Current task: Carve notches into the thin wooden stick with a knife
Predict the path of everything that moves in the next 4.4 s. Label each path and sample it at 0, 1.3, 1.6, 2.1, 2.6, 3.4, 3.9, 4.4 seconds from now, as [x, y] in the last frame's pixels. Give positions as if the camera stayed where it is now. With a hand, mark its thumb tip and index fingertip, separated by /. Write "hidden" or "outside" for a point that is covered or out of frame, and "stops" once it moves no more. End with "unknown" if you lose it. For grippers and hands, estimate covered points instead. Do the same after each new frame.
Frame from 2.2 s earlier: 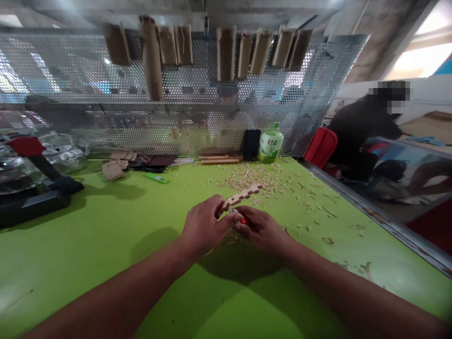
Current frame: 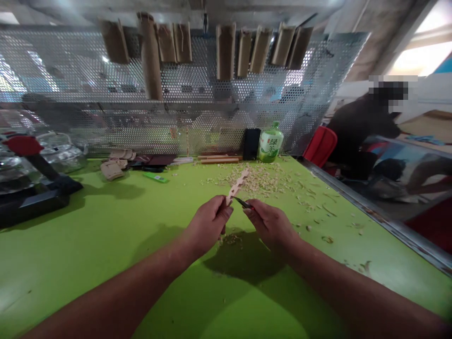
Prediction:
thin notched wooden stick: [232, 193] [238, 201] [239, 200] [237, 199] [238, 202] [228, 188] [230, 190] [231, 196]
red and black utility knife: [249, 207] [246, 215] [245, 218] [246, 213] [245, 219] [255, 205] [251, 208] [253, 212]
left hand: [234, 208]/[230, 214] [241, 212]/[225, 219] [240, 214]/[225, 219] [239, 209]/[226, 218] [242, 214]/[224, 219] [232, 205]/[234, 205] [233, 207]/[234, 205] [237, 209]/[233, 208]
right hand: [244, 210]/[245, 216] [238, 218]/[242, 223] [238, 221]/[241, 229] [239, 217]/[243, 222] [240, 222]/[243, 230] [242, 209]/[248, 204] [243, 210]/[242, 212] [242, 211]/[247, 219]

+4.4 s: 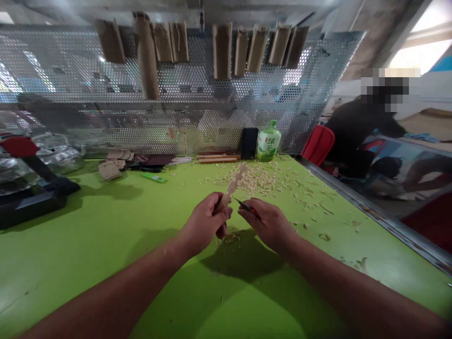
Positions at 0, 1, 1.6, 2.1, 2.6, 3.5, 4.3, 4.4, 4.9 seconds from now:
thin notched wooden stick: [228, 195] [215, 191] [214, 187] [225, 194] [230, 195] [229, 191] [226, 192] [228, 191] [230, 194]
red and black utility knife: [251, 211] [256, 196] [247, 183] [244, 195] [250, 192] [247, 196] [243, 196] [246, 194] [248, 192]
left hand: [234, 208]/[230, 208] [220, 193]/[220, 189] [223, 190]/[220, 189] [231, 201]/[227, 202] [230, 198]/[228, 204] [238, 207]/[222, 199] [234, 202]/[229, 204] [235, 206]/[230, 206] [233, 210]/[232, 207]
right hand: [240, 210]/[245, 218] [245, 198]/[246, 193] [229, 177]/[230, 173] [227, 190]/[229, 192] [238, 181]/[234, 180] [232, 187]/[232, 185] [223, 194]/[226, 189] [228, 187]/[231, 185] [229, 190]/[234, 183]

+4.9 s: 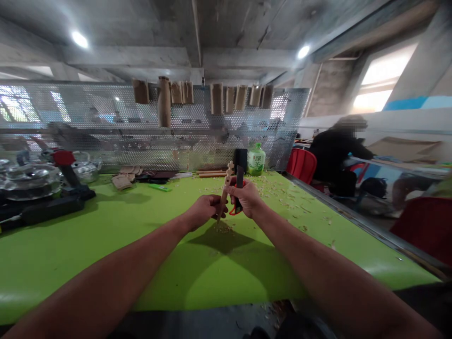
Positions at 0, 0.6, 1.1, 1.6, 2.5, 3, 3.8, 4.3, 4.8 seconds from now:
thin notched wooden stick: [225, 194] [222, 192] [221, 193] [219, 191] [214, 179] [213, 180] [196, 173] [213, 180] [216, 181]
red and black utility knife: [239, 190] [234, 194] [235, 194] [236, 194] [228, 194] stops
left hand: [228, 208]/[227, 206] [229, 204]/[225, 206] [226, 194]/[225, 201] [224, 192]/[223, 199] [218, 185]/[219, 183] [217, 184]/[217, 184] [202, 177]/[201, 179] [217, 187]/[217, 185] [216, 189]/[218, 188]
right hand: [223, 188]/[228, 185] [218, 194]/[223, 193] [220, 193]/[222, 189] [221, 190]/[222, 189] [221, 189]/[222, 198] [220, 190]/[225, 197] stops

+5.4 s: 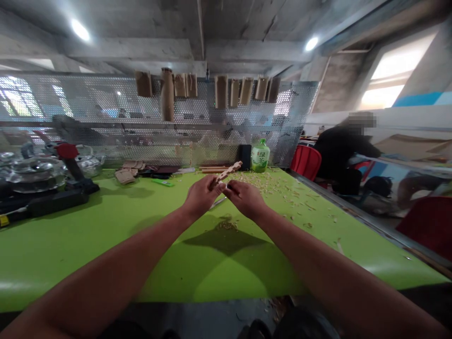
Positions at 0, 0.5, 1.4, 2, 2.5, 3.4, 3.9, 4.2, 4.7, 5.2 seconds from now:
left hand: [223, 184]/[217, 188] [225, 185]/[220, 189] [224, 183]/[221, 188] [225, 183]/[224, 187] [217, 178]/[222, 180] [225, 184]/[225, 187] [225, 186]/[223, 189] stops
right hand: [222, 189]/[229, 195] [222, 189]/[231, 197] [222, 188]/[229, 197] [223, 186]/[233, 192] [234, 176]/[235, 188] [228, 182]/[231, 188] [227, 182]/[234, 191] stops

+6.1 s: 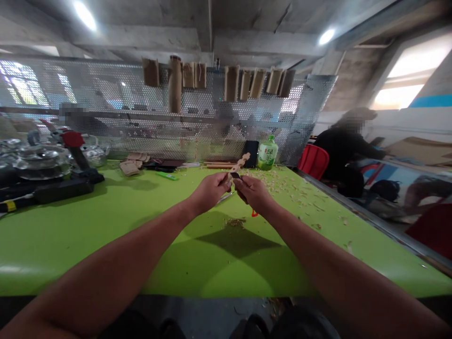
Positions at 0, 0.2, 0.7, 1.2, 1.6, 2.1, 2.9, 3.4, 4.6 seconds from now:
red and black utility knife: [245, 189] [246, 192] [246, 180] stops
left hand: [233, 183]/[229, 189] [233, 184]/[232, 188] [233, 180]/[230, 187] [234, 180]/[232, 188] [233, 181]/[228, 188] [229, 183]/[223, 186] [237, 181]/[232, 186] [235, 181]/[234, 183] [236, 183]/[237, 181]

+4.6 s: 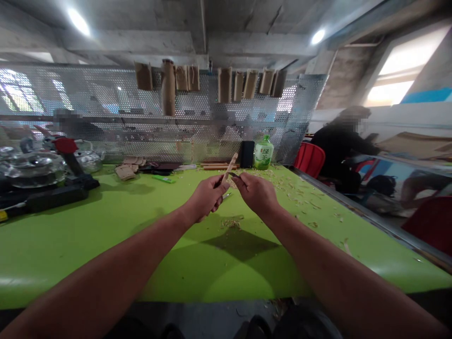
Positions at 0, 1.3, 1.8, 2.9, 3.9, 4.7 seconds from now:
red and black utility knife: [241, 180] [239, 182] [239, 181] [238, 182] [243, 195] [241, 182]
left hand: [231, 184]/[233, 181] [226, 182]/[227, 187] [226, 181]/[228, 188] [225, 182]/[225, 189] [227, 182]/[225, 189] [228, 184]/[231, 177]

